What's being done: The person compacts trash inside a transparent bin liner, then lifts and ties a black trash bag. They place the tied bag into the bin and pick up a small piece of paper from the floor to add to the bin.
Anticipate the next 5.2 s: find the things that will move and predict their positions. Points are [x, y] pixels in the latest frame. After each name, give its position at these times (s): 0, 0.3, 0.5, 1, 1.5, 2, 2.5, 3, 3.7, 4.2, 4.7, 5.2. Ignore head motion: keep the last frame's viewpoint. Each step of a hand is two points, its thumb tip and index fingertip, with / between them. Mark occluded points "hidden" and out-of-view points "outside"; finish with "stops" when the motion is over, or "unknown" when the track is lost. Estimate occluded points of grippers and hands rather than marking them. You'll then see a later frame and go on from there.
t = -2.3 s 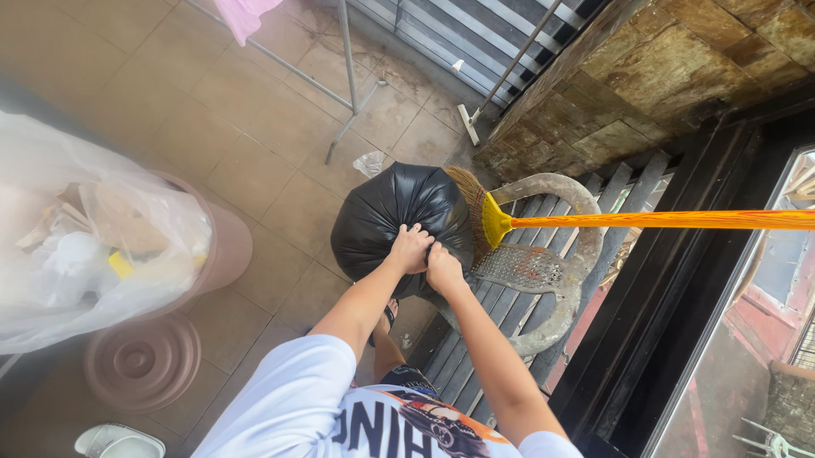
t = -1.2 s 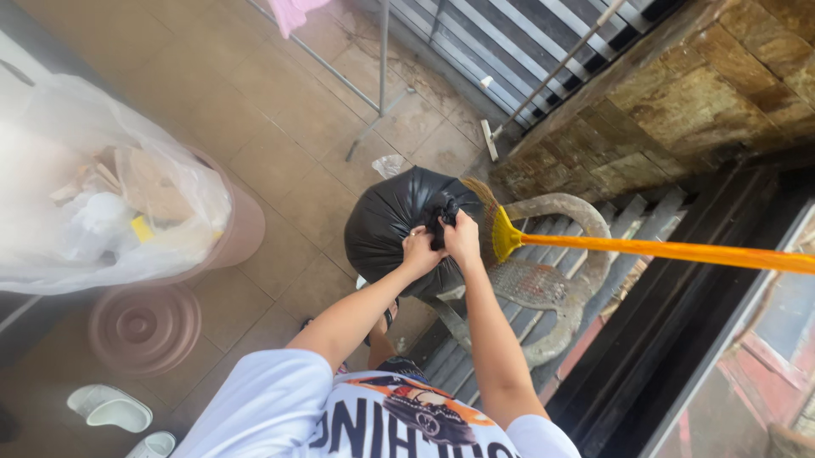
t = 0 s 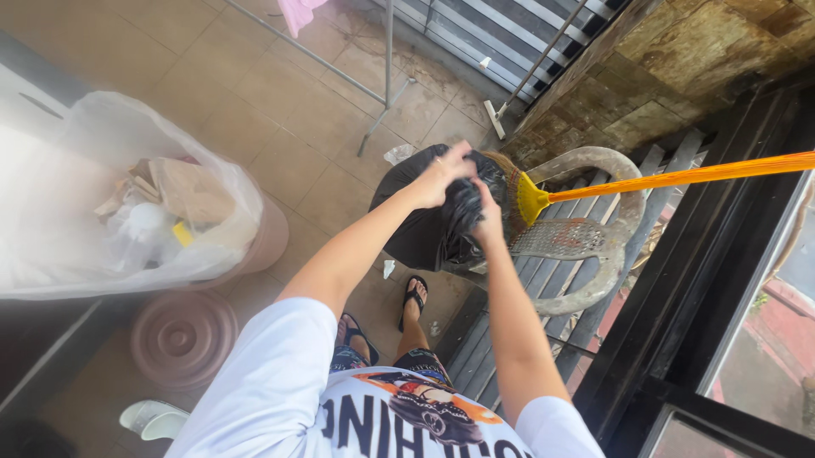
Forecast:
black trash bag: [433, 210] [444, 214] [442, 221] [418, 234] [430, 247] [429, 260] [428, 258] [418, 250] [413, 226] [410, 229] [404, 239] [402, 232]
left hand: [450, 201]/[470, 170] [453, 253]/[446, 187] [483, 236]/[470, 202] [469, 241]/[460, 220] [443, 216]/[454, 197] [485, 269]/[490, 256] [464, 239]/[478, 227] [445, 256]/[445, 252] [432, 240]/[433, 252] [437, 244]/[434, 253] [427, 257]/[438, 258] [415, 266]/[408, 235]
right hand: [464, 204]/[477, 176] [463, 213]/[473, 198] [455, 213]/[468, 196] [433, 237]/[465, 185] [469, 258]/[464, 239] [500, 231]/[497, 228] [474, 212]/[468, 214] [428, 202]/[427, 203] [442, 254]/[414, 276] [436, 274]/[437, 259] [437, 290]/[434, 275] [463, 260]/[463, 252]

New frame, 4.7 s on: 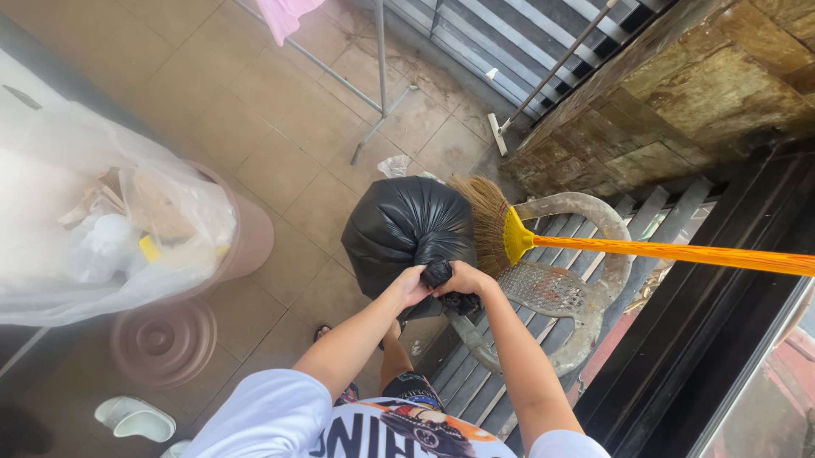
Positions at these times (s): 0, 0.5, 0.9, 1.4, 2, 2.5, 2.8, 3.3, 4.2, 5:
black trash bag: [409, 242] [407, 234] [419, 243] [404, 230] [414, 230] [421, 239] [433, 240] [444, 248] [460, 282] [432, 277]
left hand: [431, 261]/[441, 263] [416, 270]/[412, 238] [463, 265]/[463, 204] [462, 220]/[437, 202] [438, 237]/[444, 190] [440, 226]/[433, 226] [440, 230]/[437, 237] [441, 245]/[442, 245] [451, 298]/[461, 285] [267, 304]/[268, 294]
right hand: [438, 296]/[436, 280] [468, 268]/[468, 259] [463, 246]/[461, 236] [428, 254]/[465, 222] [441, 230]/[439, 207] [450, 238]/[461, 200] [444, 257]/[471, 221] [446, 263]/[441, 226] [478, 291]/[471, 274] [460, 253]/[463, 247]

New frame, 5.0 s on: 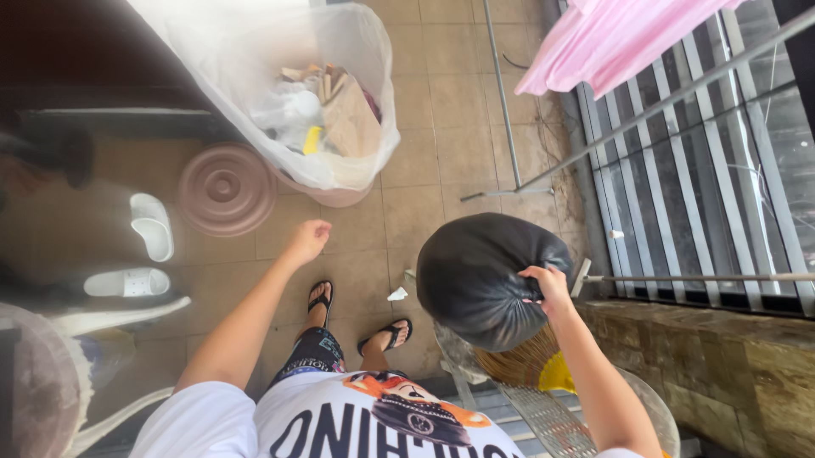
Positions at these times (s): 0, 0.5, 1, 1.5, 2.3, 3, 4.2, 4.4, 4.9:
black trash bag: [490, 280] [420, 133] outside [298, 98] [287, 91] [267, 73] [298, 88] [302, 90] [272, 68]
transparent bin liner: [306, 99] [245, 69] [254, 111] [259, 57] [262, 68] [262, 66] [283, 76] [280, 83] [265, 66]
left hand: [330, 230]/[332, 222] [234, 109]/[221, 101] [244, 142]/[195, 103] [251, 132]/[210, 81] [267, 116]/[233, 72] [257, 91]/[220, 48] [252, 94]/[237, 64] [243, 91]/[228, 61] [233, 74]/[207, 37]
right hand: [527, 273]/[530, 269] [468, 95]/[463, 94] outside [262, 67]/[272, 75] [258, 48]/[268, 68] [295, 89]/[298, 63] [282, 79]/[278, 59] [289, 77]/[285, 61] [272, 94]/[255, 29]

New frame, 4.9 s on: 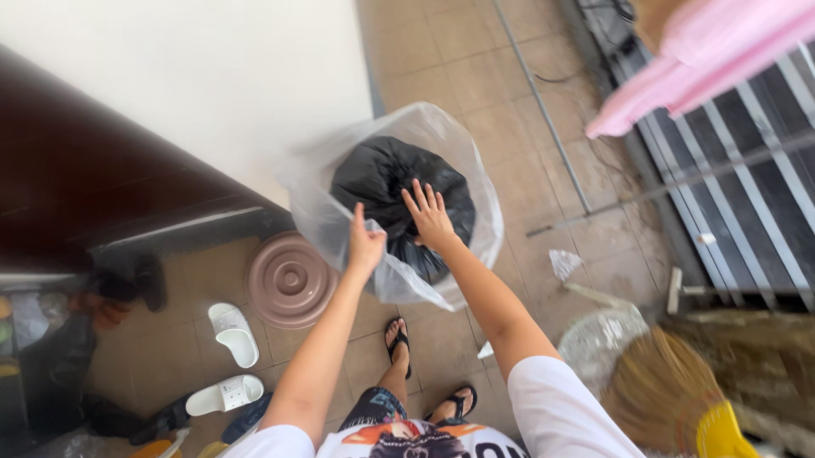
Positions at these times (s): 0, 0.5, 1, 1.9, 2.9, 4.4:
black trash bag: [402, 206] [396, 280] stops
transparent bin liner: [397, 206] [397, 278] stops
small white paper scrap: [485, 350] [485, 350] [485, 350] [485, 350] [536, 320] [590, 303]
crumpled clear plastic wrapper: [564, 263] [564, 263] [564, 263] [564, 263] [564, 263] [575, 300]
left hand: [380, 231]/[357, 201] [427, 268]/[403, 237] [479, 395]/[492, 374] [449, 357]/[466, 340] [500, 388]/[510, 358] [529, 363]/[540, 336]
right hand: [418, 245]/[404, 190] [480, 307]/[494, 278] [509, 423]/[512, 407] [469, 338]/[480, 331] [503, 328]/[522, 321] [545, 303]/[545, 306]

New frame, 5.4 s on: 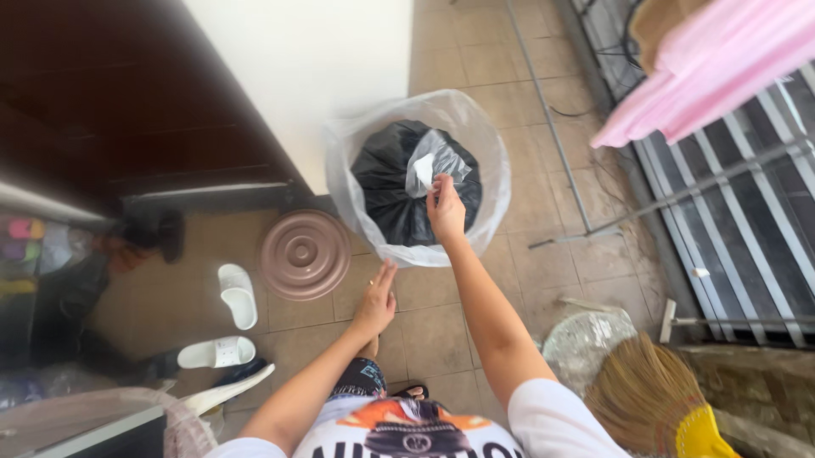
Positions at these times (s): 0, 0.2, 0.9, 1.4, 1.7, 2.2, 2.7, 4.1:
transparent bin liner: [418, 178] [418, 178] [418, 178] [418, 178] [457, 175] [434, 165] [411, 175] [409, 186]
small white paper scrap: [424, 169] [396, 189] [353, 172] [296, 147] [296, 147] [296, 147] hidden hidden
crumpled clear plastic wrapper: [439, 160] [415, 181] [361, 162] [300, 132] [300, 132] [300, 132] hidden hidden
left hand: [389, 297]/[393, 263] [372, 266]/[364, 240] [347, 262]/[328, 238] [308, 287]/[285, 266] [301, 280]/[285, 255] [396, 250]/[417, 216] [406, 235]/[407, 229] [362, 167]/[358, 163]
right hand: [430, 192]/[435, 181] [414, 205]/[413, 201] [396, 176]/[397, 159] [328, 221]/[321, 201] [414, 204]/[427, 181] [487, 211]/[516, 192] [472, 227]/[471, 226] [435, 241]/[452, 221]

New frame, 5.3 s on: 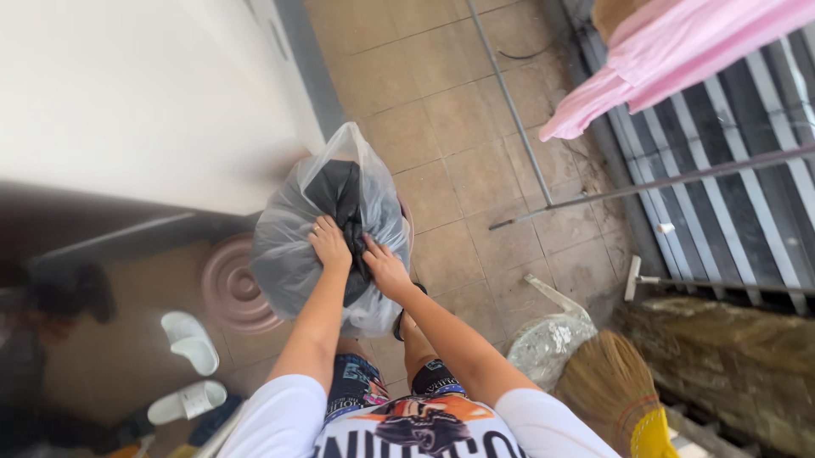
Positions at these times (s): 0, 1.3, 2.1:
black trash bag: [334, 229] [427, 186] [427, 186]
transparent bin liner: [334, 235] [431, 201] [436, 177]
left hand: [338, 230]/[327, 222] [427, 207]/[409, 200] [403, 224]/[393, 197]
right hand: [377, 273]/[368, 260] [470, 182]/[461, 174] [483, 171]/[484, 143]

